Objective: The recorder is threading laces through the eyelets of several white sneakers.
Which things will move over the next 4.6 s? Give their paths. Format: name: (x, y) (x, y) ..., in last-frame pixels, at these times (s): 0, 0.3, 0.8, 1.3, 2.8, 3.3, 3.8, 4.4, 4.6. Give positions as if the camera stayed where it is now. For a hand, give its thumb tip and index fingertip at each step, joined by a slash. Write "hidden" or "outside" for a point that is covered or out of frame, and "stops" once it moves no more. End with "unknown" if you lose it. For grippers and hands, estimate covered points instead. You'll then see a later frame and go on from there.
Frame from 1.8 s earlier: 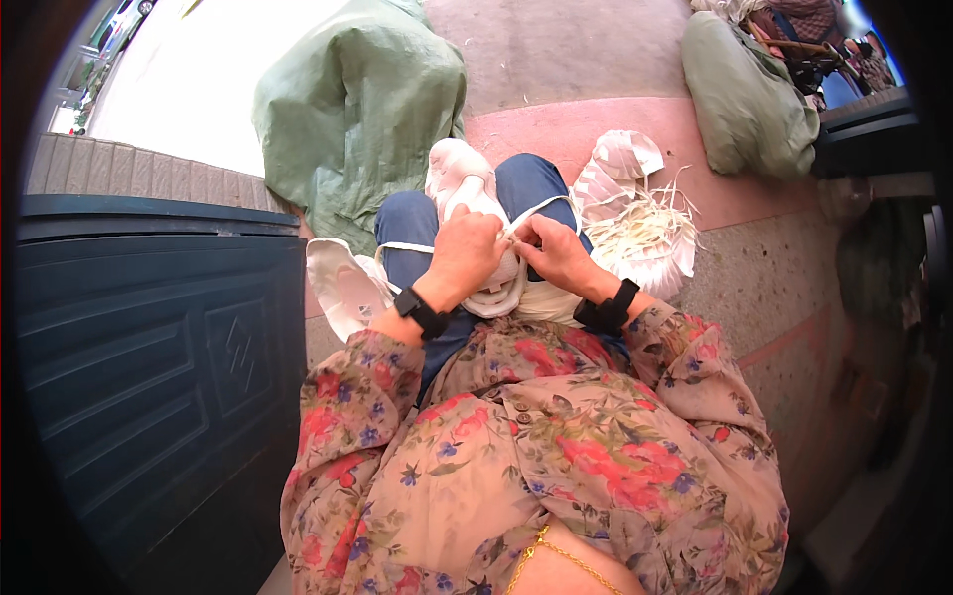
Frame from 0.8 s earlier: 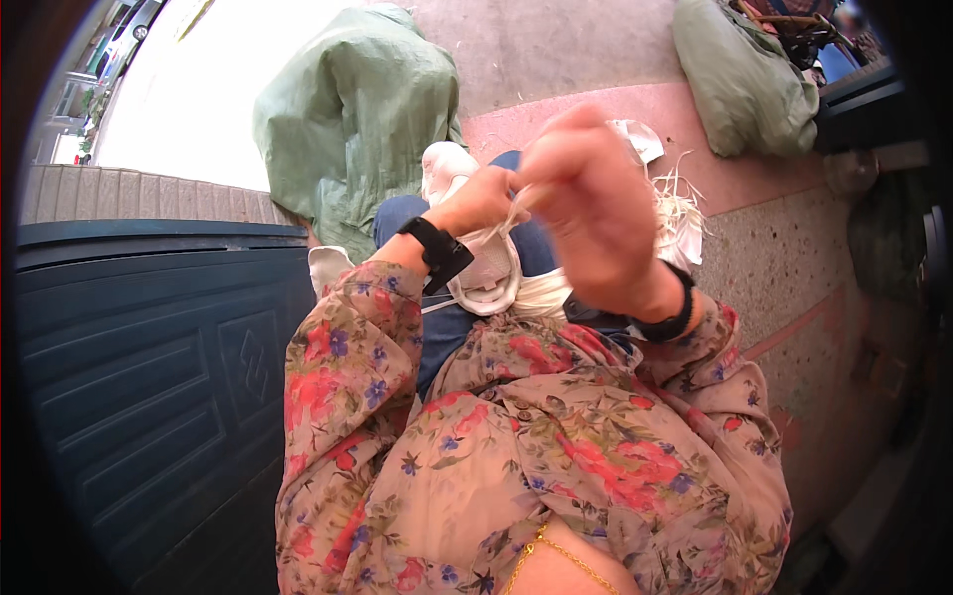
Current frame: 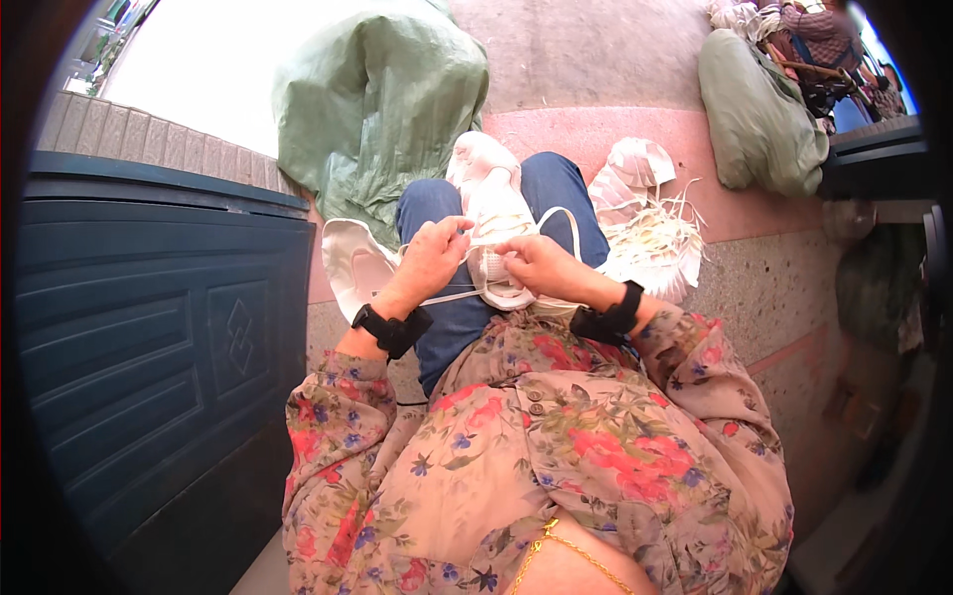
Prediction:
cream shoelace: (494, 245) (481, 236) (516, 229) (530, 210) (496, 236) (497, 242) (497, 241) (501, 219) (499, 237)
left hand: (463, 241)/(466, 225) (452, 236)/(458, 224) (470, 234)/(498, 222) (467, 222)/(472, 212) (457, 266)/(457, 265) (477, 260)/(470, 261) (482, 274)/(481, 267) (492, 186)/(491, 185) (392, 189)/(380, 169)
right hand: (508, 259)/(499, 259) (495, 258)/(498, 253) (495, 261)/(494, 249) (718, 113)/(706, 116) (549, 243)/(550, 245) (544, 251)/(541, 248) (540, 252)/(537, 244) (510, 184)/(509, 186) (562, 170)/(565, 152)

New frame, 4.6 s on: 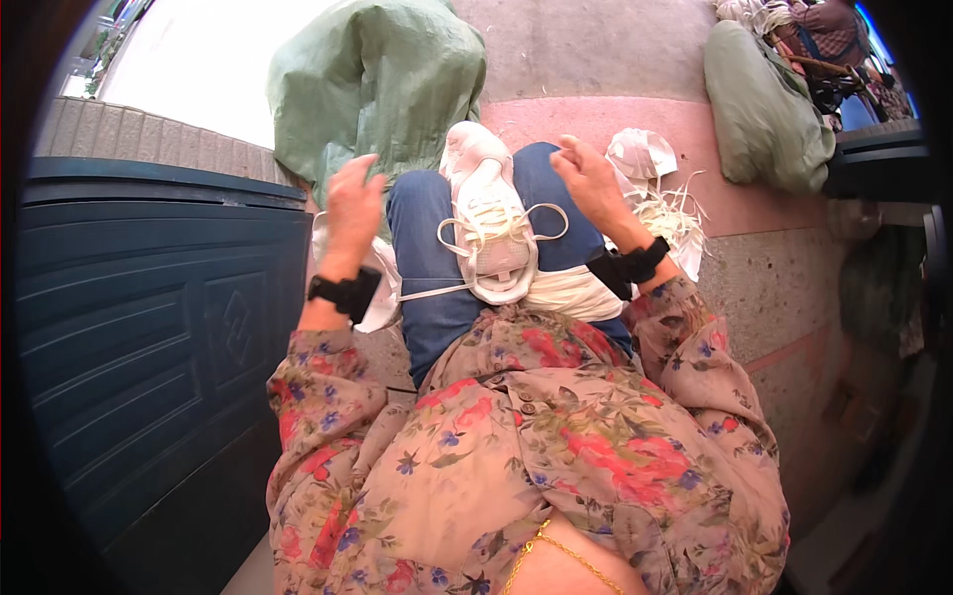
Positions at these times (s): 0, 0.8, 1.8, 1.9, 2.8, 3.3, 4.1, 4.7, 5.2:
white sneaker upper: (490, 216) (457, 241) hidden hidden hidden hidden hidden hidden hidden
white sneaker upper: (375, 290) (396, 227) (492, 213) (492, 210) (464, 168) (483, 195) (482, 199) (501, 218) (499, 190)
left hand: (384, 178)/(371, 159) (375, 226)/(364, 226) (493, 318)/(494, 274) (494, 312)/(493, 272) (459, 259)/(462, 226) (489, 293)/(504, 258) (476, 241)/(464, 227) (492, 209)/(492, 198) (528, 222)/(527, 218)
right hand: (559, 160)/(562, 142) (374, 317)/(391, 287) (548, 200)/(523, 198) (548, 198)/(523, 195) (509, 205)/(492, 214) (500, 212)/(515, 173) (502, 224)/(513, 189) (569, 222)/(566, 210) (584, 275)/(582, 271)

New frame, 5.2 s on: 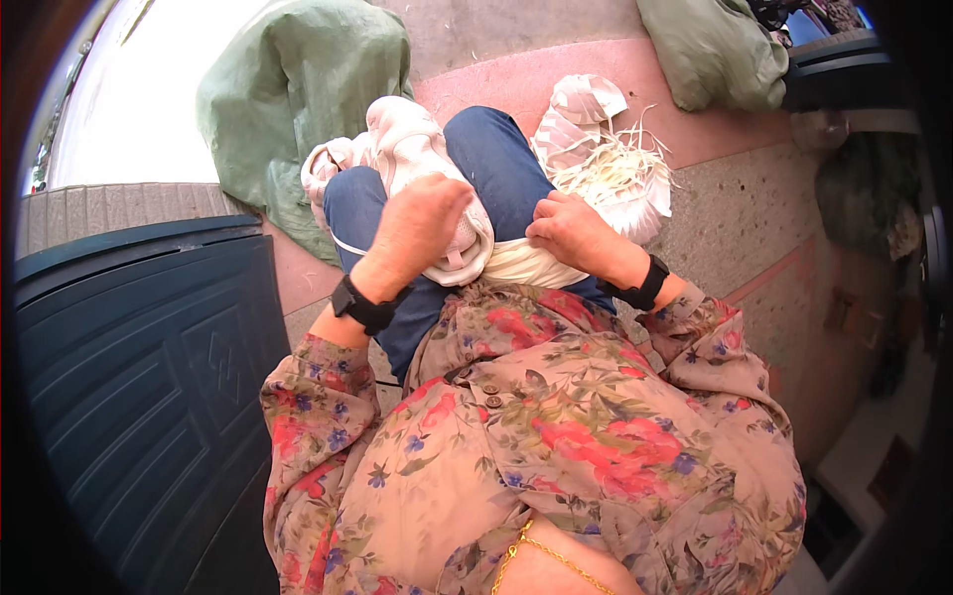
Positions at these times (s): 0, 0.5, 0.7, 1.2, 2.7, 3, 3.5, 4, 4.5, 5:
white sneaker upper: (424, 176) (432, 191) stops
cream shoelace: hidden (535, 240) (535, 236) (478, 170) (438, 177) (437, 175) (436, 176) (432, 175) stops
left hand: (464, 200)/(463, 195) (529, 276)/(519, 273) (529, 274)/(516, 270) (383, 198)/(396, 197) (429, 181)/(419, 185) (429, 181)/(418, 184) (430, 181)/(418, 182) (430, 183)/(417, 181) (423, 182)/(416, 171) (150, 246)/(152, 249)
right hand: (539, 239)/(536, 235) (559, 261)/(550, 256) (561, 260)/(546, 251) (511, 172)/(512, 175) (455, 170)/(462, 169) (447, 167)/(455, 171) (448, 171)/(454, 173) (445, 168)/(450, 167) (435, 176)/(429, 162) (586, 132)/(578, 124)

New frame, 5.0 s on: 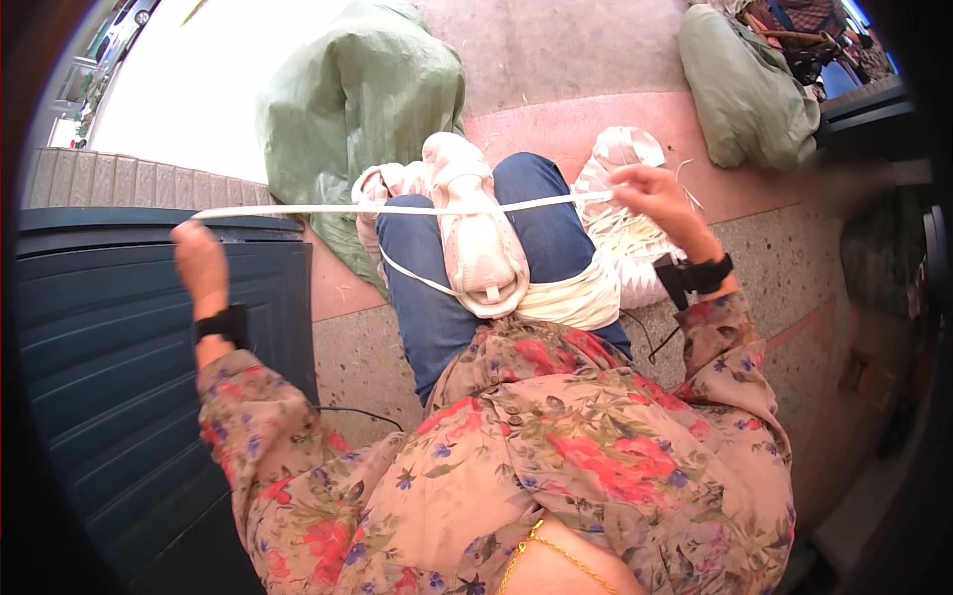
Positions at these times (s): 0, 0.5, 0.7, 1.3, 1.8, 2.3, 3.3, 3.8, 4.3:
cream shoelace: (469, 211) (459, 215) (470, 215) (486, 206) (480, 210) (489, 214) (461, 213) (469, 212) (462, 224)
left hand: (194, 235)/(196, 238) (101, 335)/(106, 341) (266, 243)/(268, 235) (478, 203)/(485, 209) (462, 213)/(468, 205) (490, 225)/(476, 226) (446, 218)/(444, 219) (455, 219)/(448, 220) (454, 236)/(450, 230)
right hand: (617, 188)/(611, 179) (875, 166)/(872, 144) (688, 142)/(676, 134) (505, 209)/(503, 211) (496, 228)/(504, 213) (502, 223)/(501, 219) (465, 208)/(477, 199) (482, 191)/(485, 211) (470, 239)/(472, 236)

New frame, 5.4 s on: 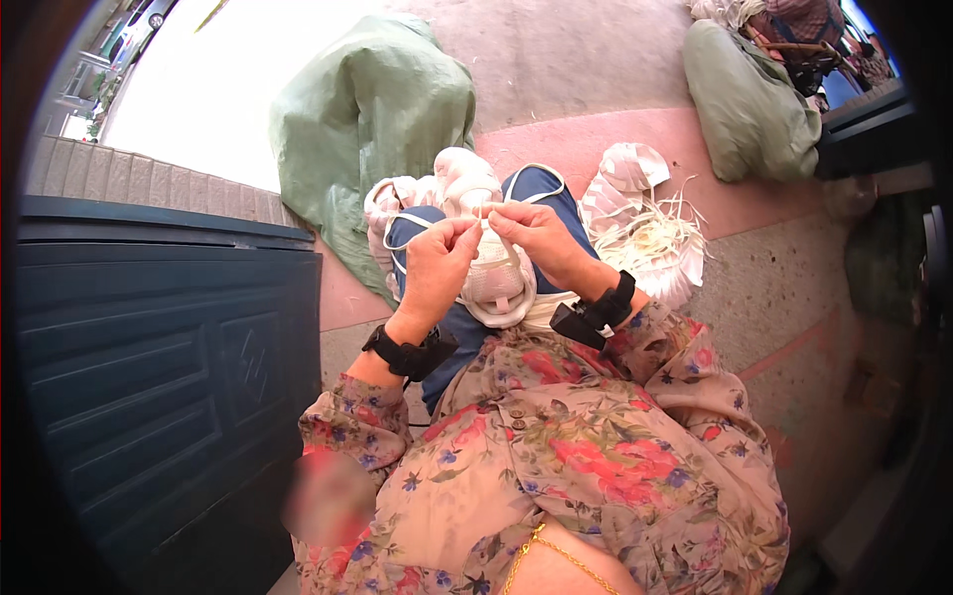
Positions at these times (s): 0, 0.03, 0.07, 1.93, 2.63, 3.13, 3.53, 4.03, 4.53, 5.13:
cream shoelace: (485, 217) (484, 218) (484, 220) hidden (513, 216) (500, 216) (510, 207) hidden hidden hidden
left hand: (478, 228)/(480, 226) (479, 229)/(479, 227) (479, 230)/(479, 228) (493, 199)/(502, 176) (455, 190)/(460, 181) (460, 217)/(456, 209) (479, 197)/(477, 186) (456, 203)/(455, 194) (448, 207)/(445, 205) (483, 212)/(482, 210)

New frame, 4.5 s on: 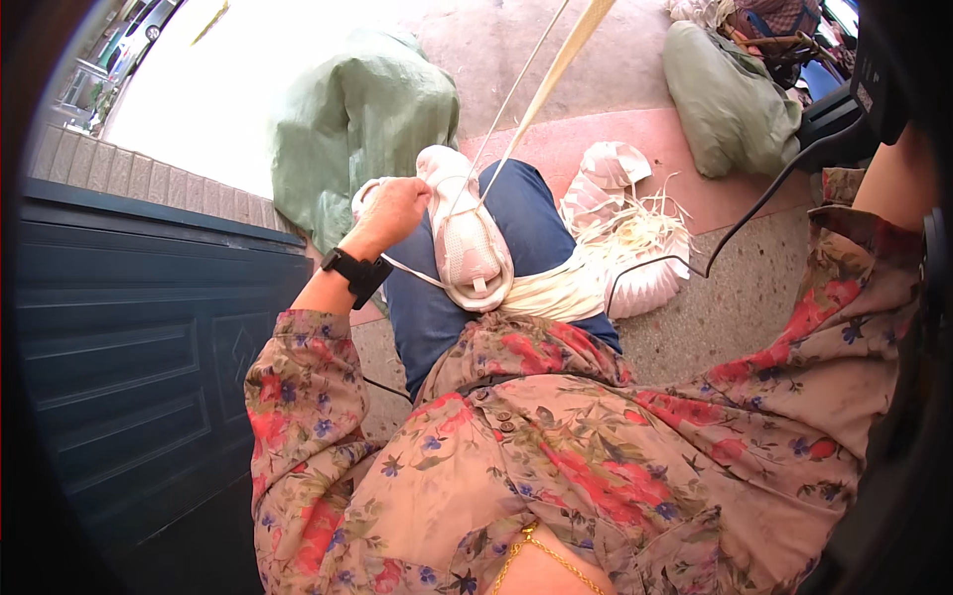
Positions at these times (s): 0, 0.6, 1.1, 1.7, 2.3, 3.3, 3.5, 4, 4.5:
cream shoelace: hidden hidden (494, 178) (501, 111) outside (463, 220) stops
left hand: (432, 202)/(430, 201) (469, 209)/(469, 206) (450, 211)/(459, 201) (463, 187)/(461, 185) (488, 157)/(499, 142) (431, 230)/(434, 228) (420, 229)/(419, 230) (435, 236)/(433, 238) (442, 232)/(438, 234)

